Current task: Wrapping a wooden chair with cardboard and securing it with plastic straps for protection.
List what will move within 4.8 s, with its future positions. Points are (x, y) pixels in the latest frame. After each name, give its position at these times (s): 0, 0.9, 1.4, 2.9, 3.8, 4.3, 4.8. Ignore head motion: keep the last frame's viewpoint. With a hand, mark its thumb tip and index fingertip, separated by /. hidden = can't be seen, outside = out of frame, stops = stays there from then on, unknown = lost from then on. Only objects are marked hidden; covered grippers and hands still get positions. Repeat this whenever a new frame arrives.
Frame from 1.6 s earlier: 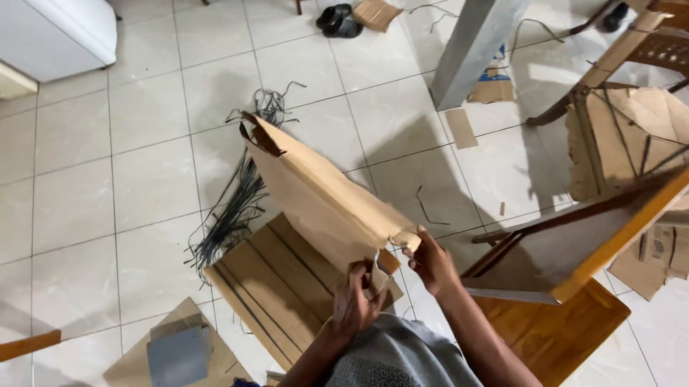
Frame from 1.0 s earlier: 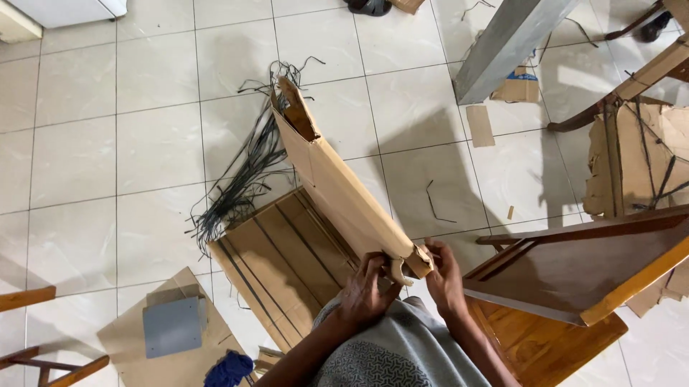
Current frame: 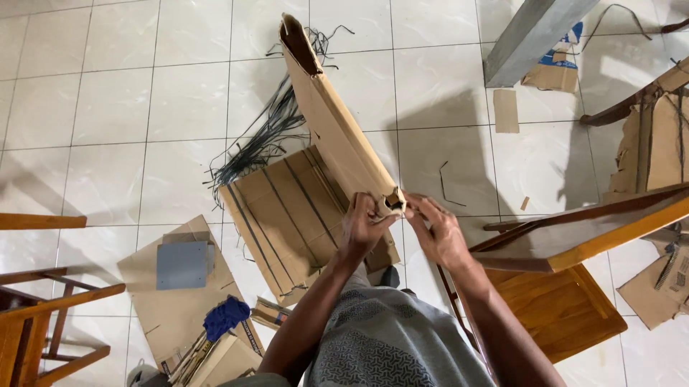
left hand: (399, 212)/(372, 209) (391, 210)/(372, 197) (388, 214)/(361, 196) (349, 244)/(342, 225) (348, 248)/(344, 230) (366, 226)/(360, 211) (381, 224)/(369, 206)
right hand: (405, 209)/(400, 193) (411, 199)/(409, 185) (402, 211)/(400, 200) (385, 247)/(388, 242) (381, 241)/(375, 230) (395, 234)/(401, 227) (385, 217)/(391, 215)

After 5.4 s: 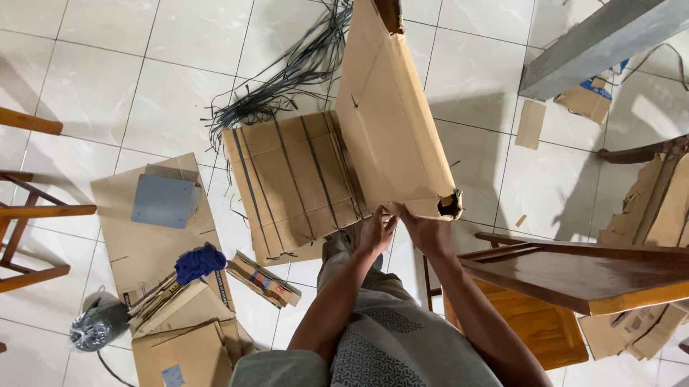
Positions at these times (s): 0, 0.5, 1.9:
left hand: (396, 219)/(386, 212) (340, 266)/(338, 260) (222, 339)/(224, 335)
right hand: (395, 209)/(415, 197) (401, 198)/(425, 191) (442, 191)/(466, 198)

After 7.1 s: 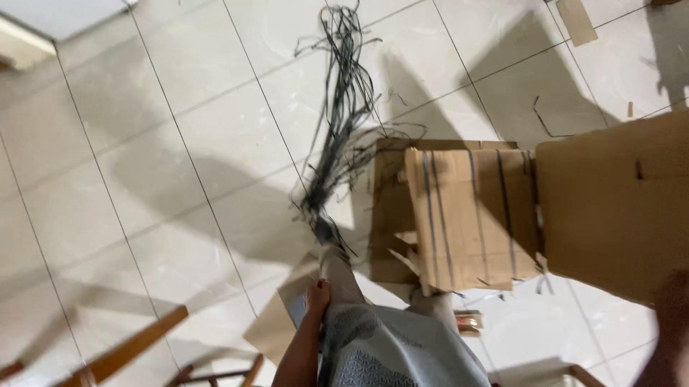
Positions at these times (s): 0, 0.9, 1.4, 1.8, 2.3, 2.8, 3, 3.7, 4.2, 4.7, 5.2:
left hand: (327, 280)/(327, 283) (301, 186)/(301, 188) (282, 163)/(285, 164) (285, 162)/(287, 163) (343, 123)/(347, 123) (365, 102)/(369, 100) (367, 100)/(372, 99) (368, 104)/(372, 102) (369, 103)/(373, 100) (368, 98)/(372, 94) (364, 85)/(366, 82)
right hand: (654, 274)/outside (374, 272)/(376, 285) (387, 194)/(392, 198) (353, 173)/(364, 181) (384, 144)/(398, 147) (370, 144)/(383, 143) (334, 156)/(345, 151) (393, 148)/(396, 159) (405, 144)/(405, 146) (364, 141)/(367, 140) (337, 124)/(338, 124)

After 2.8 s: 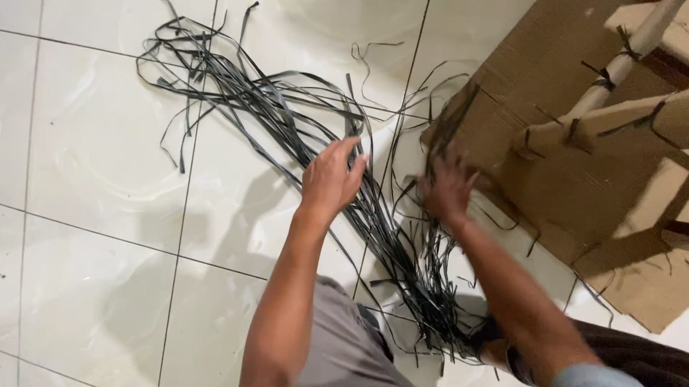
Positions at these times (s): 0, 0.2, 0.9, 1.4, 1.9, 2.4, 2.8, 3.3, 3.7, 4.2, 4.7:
large bundle of black plastic straps: (350, 199) (355, 207) (346, 206) (351, 201) (345, 199) (337, 187) (338, 179) (334, 178) (339, 181) (337, 186) (356, 228)
small bunch of black plastic straps: hidden hidden hidden hidden hidden hidden hidden hidden hidden (332, 198) (303, 192)
left hand: (360, 158)/(358, 142) (358, 148)/(358, 134) (362, 148)/(360, 134) (364, 149)/(358, 132) (349, 140)/(343, 125) (317, 132)/(311, 121) (315, 132)/(307, 120) (310, 135)/(303, 124) (311, 135)/(303, 125) (309, 141)/(301, 130) (314, 169)/(339, 189)
right hand: (418, 176)/(432, 152) (397, 253)/(400, 228) (446, 137)/(464, 142) (444, 106)/(446, 109) (402, 182)/(401, 172) (347, 215)/(347, 211) (338, 211)/(344, 203) (345, 192)/(346, 195) (339, 214)/(351, 205) (336, 210)/(335, 208) (311, 217)/(313, 236)

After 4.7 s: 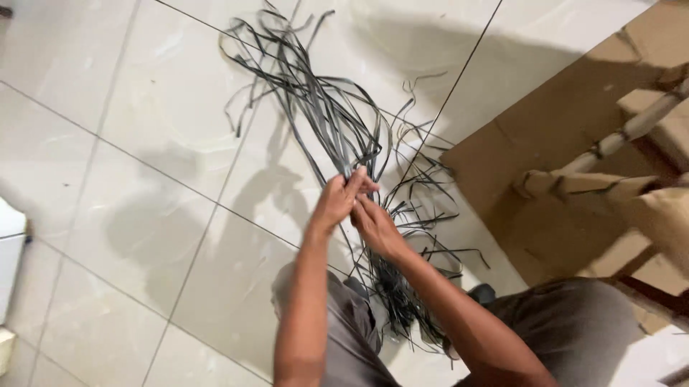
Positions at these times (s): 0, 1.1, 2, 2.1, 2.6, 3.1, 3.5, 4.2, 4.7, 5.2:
small bunch of black plastic straps: (350, 183) (405, 322) (557, 318) (582, 297) outside outside outside outside stops
left hand: (363, 168)/(376, 186) outside unknown
right hand: (352, 202)/(349, 217) outside outside outside unknown

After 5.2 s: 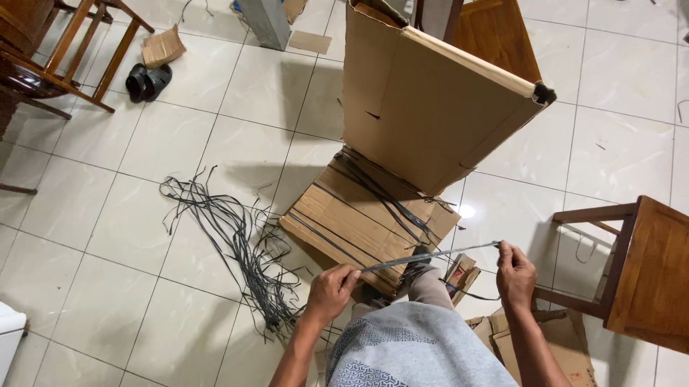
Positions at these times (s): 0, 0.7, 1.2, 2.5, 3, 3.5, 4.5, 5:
single black plastic strap: (425, 256) (463, 210) (505, 180) (537, 113) (543, 112) (582, 93) outside (392, 29)
left hand: (357, 272)/(357, 277) (458, 204)/(455, 207) (485, 186)/(475, 179) (523, 121)/(512, 121) (540, 114)/(526, 117) (566, 117)/(550, 123) (369, 13)/(372, 19) (396, 45)/(398, 36)
right hand: (505, 246)/(497, 248) (473, 220)/(464, 217) (527, 177)/(525, 159) (548, 105)/(541, 89) (550, 108)/(542, 91) (621, 71)/(617, 72) outside (417, 16)/(398, 8)

